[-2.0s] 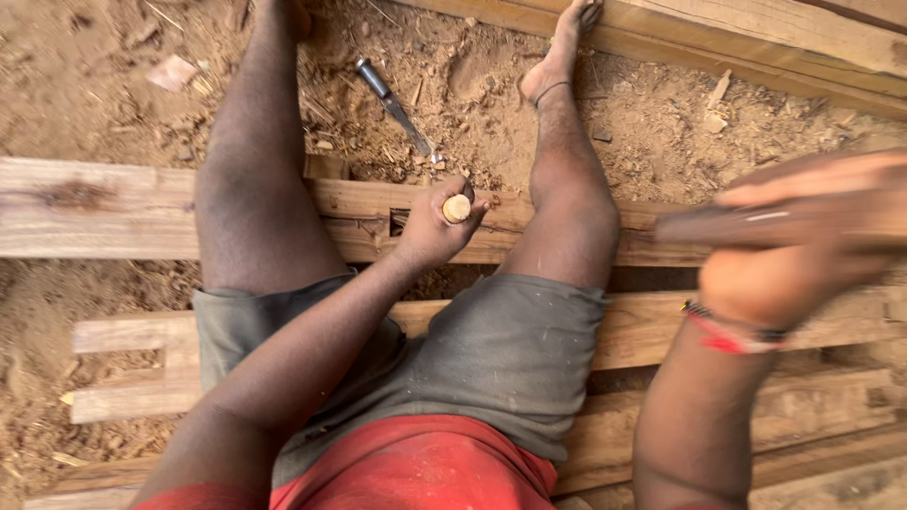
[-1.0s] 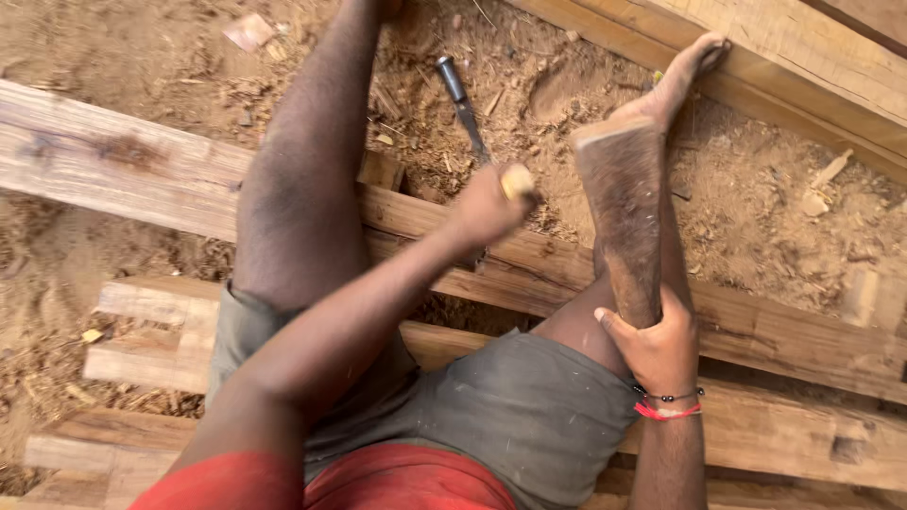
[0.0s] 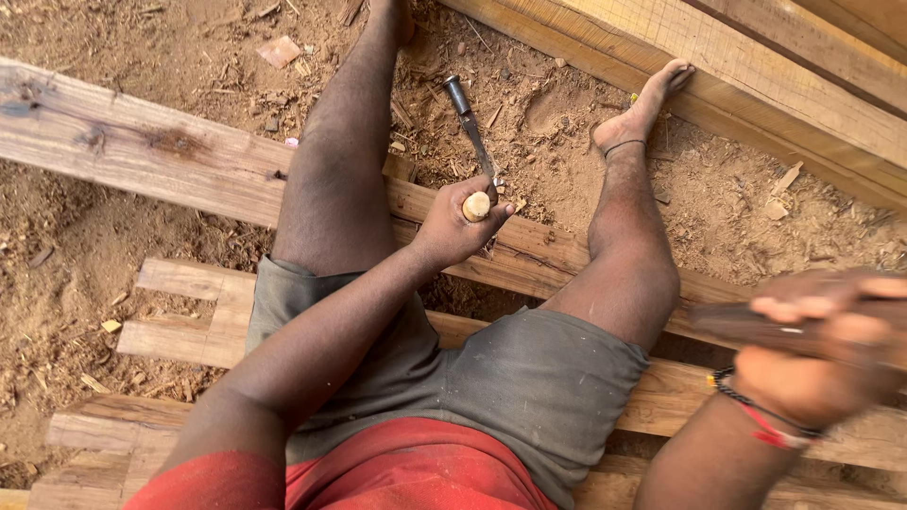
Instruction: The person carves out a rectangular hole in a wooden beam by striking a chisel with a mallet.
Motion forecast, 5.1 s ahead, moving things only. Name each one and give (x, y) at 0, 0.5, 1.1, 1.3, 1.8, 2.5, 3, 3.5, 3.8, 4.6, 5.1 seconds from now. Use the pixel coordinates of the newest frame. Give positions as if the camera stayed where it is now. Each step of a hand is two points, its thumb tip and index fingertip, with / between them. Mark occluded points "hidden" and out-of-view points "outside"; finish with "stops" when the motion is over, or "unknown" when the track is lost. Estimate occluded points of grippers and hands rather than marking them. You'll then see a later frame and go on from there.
wooden-handled chisel: (473, 210) (479, 221) (459, 218) (476, 202) (477, 179) (462, 236) (457, 245) (458, 236) (498, 196) (458, 194) (474, 217)
wooden club mallet: (836, 333) (539, 196) (513, 203) (603, 207) (647, 205) (819, 267) (529, 198) (530, 234) (690, 227) (698, 217) (673, 201)
left hand: (512, 208)/(489, 215) (514, 214)/(499, 212) (487, 227)/(480, 214) (502, 201)/(487, 207) (508, 176)/(479, 176) (499, 240)/(472, 237) (483, 249)/(462, 248) (479, 246)/(480, 240) (526, 197)/(523, 197) (496, 198)/(467, 199) (514, 222)/(485, 218)
right hand: (786, 303)/(827, 296) (601, 256)/(626, 238) (557, 272)/(576, 251) (588, 294)/(614, 282) (605, 288)/(612, 283) (787, 269)/(793, 239) (582, 273)/(608, 255) (584, 311)/(607, 287) (624, 317)/(642, 320) (633, 300)/(639, 290) (619, 282)/(635, 279)

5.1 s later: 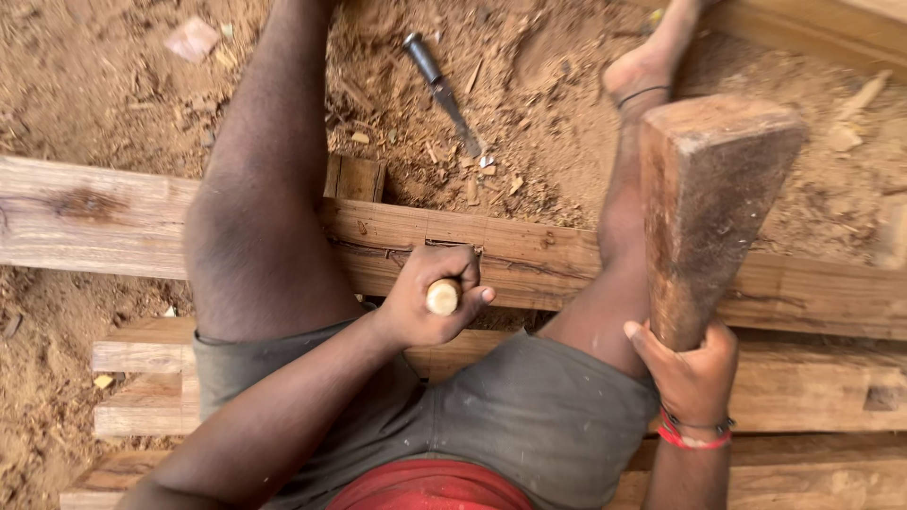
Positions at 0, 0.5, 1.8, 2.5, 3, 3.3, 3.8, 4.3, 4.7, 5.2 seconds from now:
wooden-handled chisel: (444, 295) (452, 301) (464, 281) (481, 314) (484, 299) (483, 300) (475, 269) (468, 308) (474, 257) (481, 288)
wooden club mallet: (704, 220) outside (717, 258) outside (545, 282) outside (595, 286) (632, 259) (704, 250) (740, 276)
left hand: (493, 293)/(457, 295) (488, 304)/(463, 307) (503, 280)/(469, 281) (523, 326)/(495, 314) (518, 303)/(505, 303) (522, 302)/(491, 304) (498, 275)/(485, 271) (511, 325)/(478, 312) (524, 273)/(494, 266) (530, 304)/(494, 301)
right hand: (635, 324)/(655, 321) (703, 443)/(763, 431) (641, 342)/(645, 335) (894, 458)/(859, 396) (628, 371)/(664, 351) (743, 420)/(780, 406) (605, 376)/(647, 374) (601, 361)/(648, 351) (622, 353)/(652, 350) (627, 373)/(658, 377)

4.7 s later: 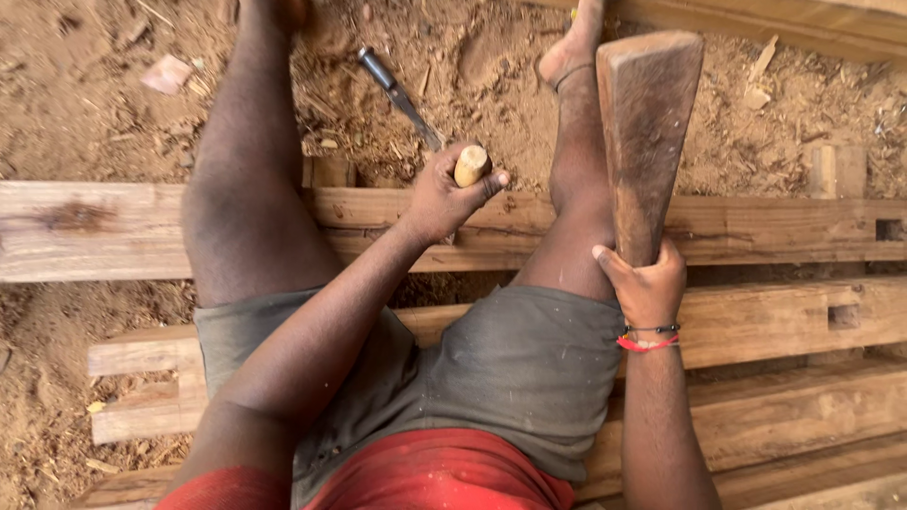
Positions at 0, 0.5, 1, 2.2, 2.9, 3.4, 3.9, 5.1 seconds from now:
wooden-handled chisel: (466, 173) (475, 198) (479, 199) (483, 204) (482, 205) (455, 207) (428, 209) (447, 167)
wooden club mallet: (645, 146) (669, 142) (527, 145) (633, 101) (538, 177) (520, 200) (525, 189) (589, 155)
left hand: (507, 177)/(483, 181) (516, 203)/(488, 209) (511, 209)/(486, 211) (509, 219)/(500, 216) (505, 215)/(503, 209) (508, 211)/(509, 211) (465, 203)/(460, 204) (491, 161)/(469, 167)
right hand: (601, 248)/(625, 244) (604, 248)/(630, 246) (620, 222)/(636, 207) (622, 216)/(633, 208) (610, 245)/(635, 221) (600, 265)/(615, 234) (589, 264)/(613, 238) (587, 248)/(622, 238)

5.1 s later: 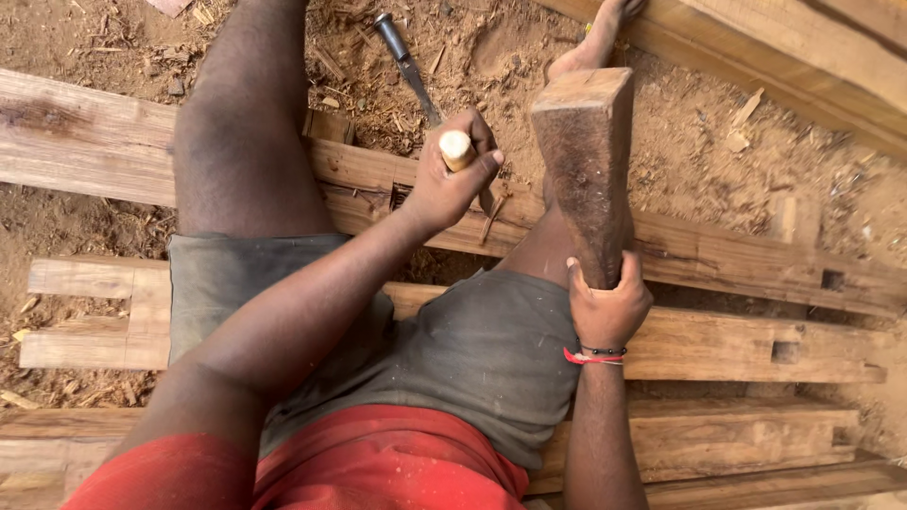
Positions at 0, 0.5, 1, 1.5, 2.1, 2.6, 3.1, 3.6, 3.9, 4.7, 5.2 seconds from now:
wooden-handled chisel: (455, 154) (437, 179) (442, 180) (462, 180) (473, 181) (477, 184) (479, 190) (469, 195) (459, 199) (441, 141) (406, 127)
wooden club mallet: (588, 170) (583, 171) (580, 167) (797, 300) (778, 285) (798, 243) (607, 173) (558, 185) (811, 252) (608, 175) (614, 176)
left hand: (499, 157)/(477, 158) (470, 178)/(449, 178) (476, 179)/(457, 180) (494, 172)/(475, 182) (503, 173)/(487, 174) (506, 175)/(491, 176) (512, 177)/(495, 178) (499, 190)/(492, 174) (475, 194)/(467, 183) (473, 147)/(469, 122) (453, 130)/(425, 132)
right hand: (571, 259)/(606, 254) (572, 258)/(612, 251) (571, 258)/(609, 253) (874, 294)/(828, 302) (580, 258)/(604, 243) (595, 263)/(624, 252) (592, 263)/(630, 259) (576, 257)/(610, 243) (623, 226)/(642, 230) (568, 266)/(601, 261) (568, 268)/(604, 257)

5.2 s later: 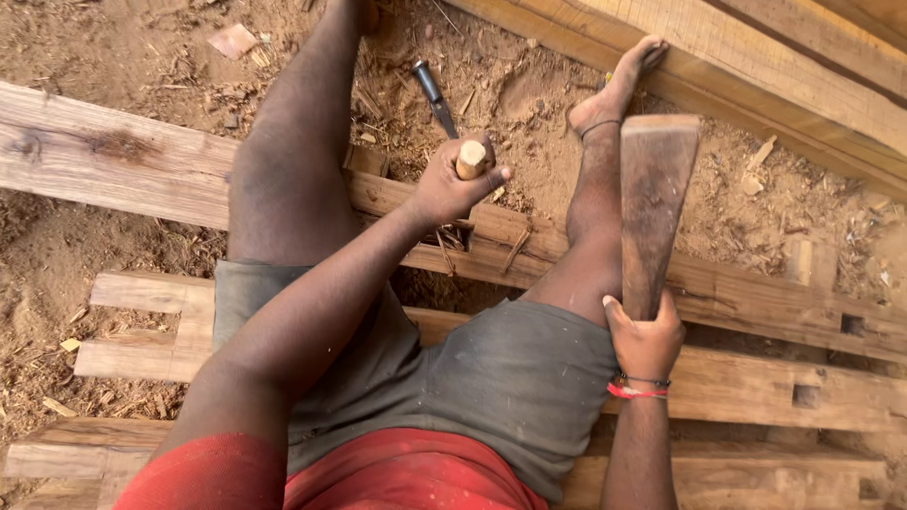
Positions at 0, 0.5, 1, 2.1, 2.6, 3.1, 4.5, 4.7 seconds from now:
wooden-handled chisel: (466, 169) (472, 170) (468, 168) (514, 197) (498, 196) hidden (460, 188) (492, 177)
wooden club mallet: (652, 213) (618, 199) (635, 196) (793, 218) (555, 174) (540, 178) (624, 181) (655, 181)
left hand: (508, 171)/(482, 173) (511, 170)/(488, 176) (508, 171)/(482, 176) (544, 201)/(522, 205) (524, 203)/(519, 199) (526, 201)/(524, 195) (501, 191)/(482, 186) (533, 189)/(501, 175)
right hand: (609, 296)/(643, 287) (600, 288)/(631, 276) (604, 286)/(635, 279) (652, 283)/(685, 277) (630, 260)/(656, 244) (659, 245)/(676, 234) (608, 270)/(638, 260) (611, 269)/(642, 263)

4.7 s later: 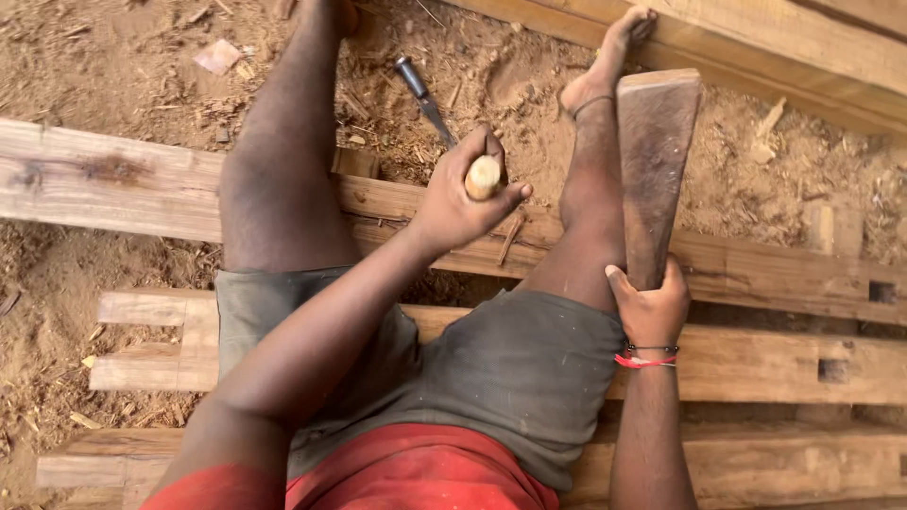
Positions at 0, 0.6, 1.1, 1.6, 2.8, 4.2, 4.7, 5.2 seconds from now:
wooden-handled chisel: (479, 181) (449, 196) (470, 202) (503, 232) (495, 231) (476, 204) (466, 189) hidden
wooden club mallet: (653, 173) (651, 173) (639, 172) (862, 321) (816, 317) (807, 301) (543, 175) (498, 216)
left hand: (522, 192)/(489, 178) (489, 190)/(465, 200) (512, 200)/(488, 209) (527, 224)/(510, 227) (521, 218)/(504, 223) (507, 211)/(494, 213) (490, 209)/(484, 204) (483, 225)/(477, 224)
right hand: (611, 267)/(644, 258) (616, 267)/(643, 259) (610, 266)/(641, 261) (721, 293)/(744, 294) (697, 277)/(701, 285) (763, 276)/(806, 274) (580, 267)/(604, 255) (586, 276)/(602, 253)

